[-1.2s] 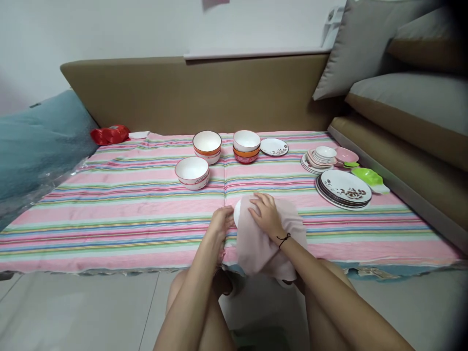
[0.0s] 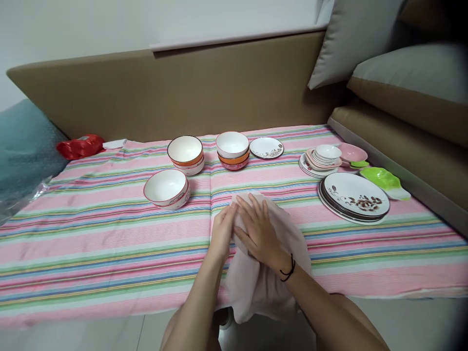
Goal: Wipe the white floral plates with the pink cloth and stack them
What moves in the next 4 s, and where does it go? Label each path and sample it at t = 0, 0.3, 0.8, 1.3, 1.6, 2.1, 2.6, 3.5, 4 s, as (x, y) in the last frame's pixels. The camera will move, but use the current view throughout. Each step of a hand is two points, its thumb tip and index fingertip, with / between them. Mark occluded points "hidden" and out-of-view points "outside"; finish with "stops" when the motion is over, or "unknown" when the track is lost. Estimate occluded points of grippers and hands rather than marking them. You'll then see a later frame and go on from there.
white floral plate: hidden hidden hidden (235, 220) (243, 213) (244, 210) (248, 209) (248, 207) hidden
left hand: (238, 203)/(243, 207) (241, 210)/(241, 210) (236, 206)/(237, 214) (230, 207)/(233, 214) (239, 209)/(241, 218) (252, 214)/(251, 210) (251, 212)/(250, 222) (243, 209)/(251, 213) (230, 202)/(242, 209)
right hand: (235, 227)/(232, 203) (247, 217)/(242, 199) (235, 224)/(233, 203) (242, 214)/(233, 204) (255, 206)/(248, 190) (255, 202)/(244, 192) (260, 199)/(257, 188) (263, 197)/(258, 205) (232, 233)/(232, 205)

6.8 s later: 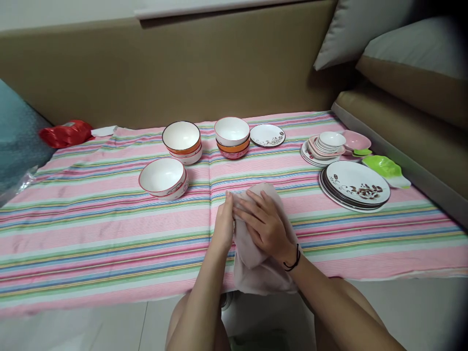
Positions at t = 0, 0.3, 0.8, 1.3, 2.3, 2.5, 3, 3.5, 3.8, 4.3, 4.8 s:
left hand: (230, 192)/(246, 201) (233, 191)/(253, 197) (252, 204)/(255, 195) (250, 202)/(254, 195) (247, 208)/(253, 193) (246, 206)/(254, 197) (239, 204)/(250, 198) unknown
right hand: (247, 221)/(232, 211) (247, 213)/(248, 190) (249, 219)/(242, 196) (247, 216)/(240, 195) (253, 209)/(244, 190) (251, 211)/(241, 194) (248, 214)/(239, 194) (242, 219)/(229, 201) (266, 194)/(259, 182) (245, 216)/(231, 198) (254, 204)/(250, 183)

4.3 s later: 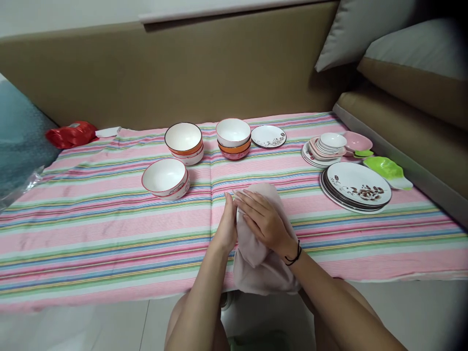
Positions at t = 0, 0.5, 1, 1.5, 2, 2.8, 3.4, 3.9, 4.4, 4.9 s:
white floral plate: (249, 204) (247, 206) (244, 208) (241, 211) (242, 210) (244, 208) (240, 214) (250, 210) (251, 204) (252, 197)
left hand: (228, 191)/(250, 190) (229, 190)/(256, 190) (227, 190)/(252, 190) (227, 191)/(251, 191) (227, 190)/(248, 190) (252, 221)/(257, 195) (234, 196)/(244, 198) (248, 202)/(252, 200) (227, 194)/(246, 193) (246, 201)/(249, 195)
right hand: (246, 216)/(232, 198) (255, 204)/(251, 184) (242, 214)/(236, 193) (249, 211)/(238, 192) (243, 219)/(231, 206) (244, 224)/(242, 195) (244, 219)/(235, 199) (264, 197)/(256, 183) (240, 224)/(227, 206) (266, 194)/(260, 178)

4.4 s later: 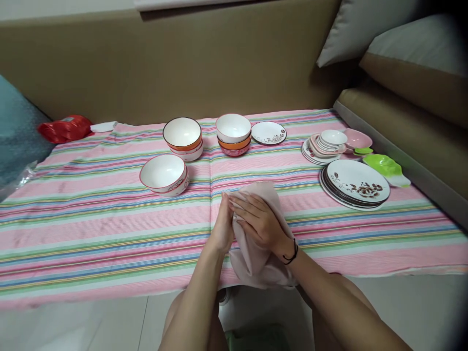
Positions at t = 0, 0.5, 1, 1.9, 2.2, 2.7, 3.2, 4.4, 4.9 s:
white floral plate: (251, 200) (252, 193) (243, 185) (252, 190) (259, 191) (257, 191) (258, 201) (255, 199) (232, 202)
pink cloth: (260, 246) (263, 241) (266, 242) (263, 243) (270, 240) (268, 238) (267, 241) (270, 247) (262, 244)
left hand: (227, 190)/(247, 190) (247, 197)/(249, 191) (221, 189)/(233, 179) (231, 190)/(242, 184) (249, 197)/(256, 191) (226, 191)/(235, 186) (243, 196)/(247, 196) (241, 187)/(250, 187) (206, 185)/(227, 183)
right hand: (240, 220)/(227, 202) (267, 190)/(260, 174) (247, 211)/(239, 188) (242, 212)/(241, 184) (262, 197)/(265, 172) (294, 181)/(284, 194) (286, 183)/(290, 201) (266, 208)/(277, 216) (236, 232)/(226, 218)

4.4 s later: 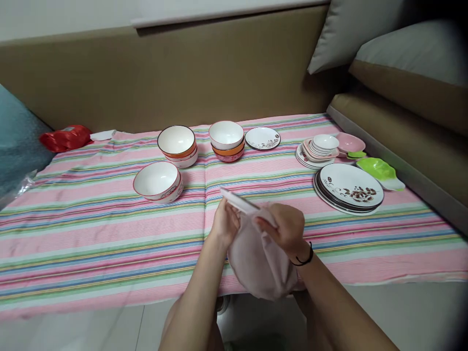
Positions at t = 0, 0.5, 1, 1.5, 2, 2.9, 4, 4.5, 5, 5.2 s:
white floral plate: (246, 207) (225, 210) (215, 208) (224, 214) (251, 190) (328, 172) (360, 181) (353, 182) (348, 178) (348, 177)
left hand: (234, 194)/(242, 194) (198, 193)/(220, 190) (182, 192)/(204, 184) (190, 189)/(216, 187) (216, 188)/(236, 184) (223, 184)/(232, 184) (234, 186)/(238, 187) (246, 189)/(245, 191) (240, 187)/(239, 188) (240, 187)/(239, 188)
right hand: (256, 216)/(267, 224) (226, 240)/(217, 226) (246, 212)/(237, 194) (265, 193)/(255, 192) (266, 191)/(264, 190) (348, 181)/(345, 178) (382, 184)/(380, 193) (370, 188)/(370, 191) (406, 190)/(401, 192) (378, 186)/(386, 190)

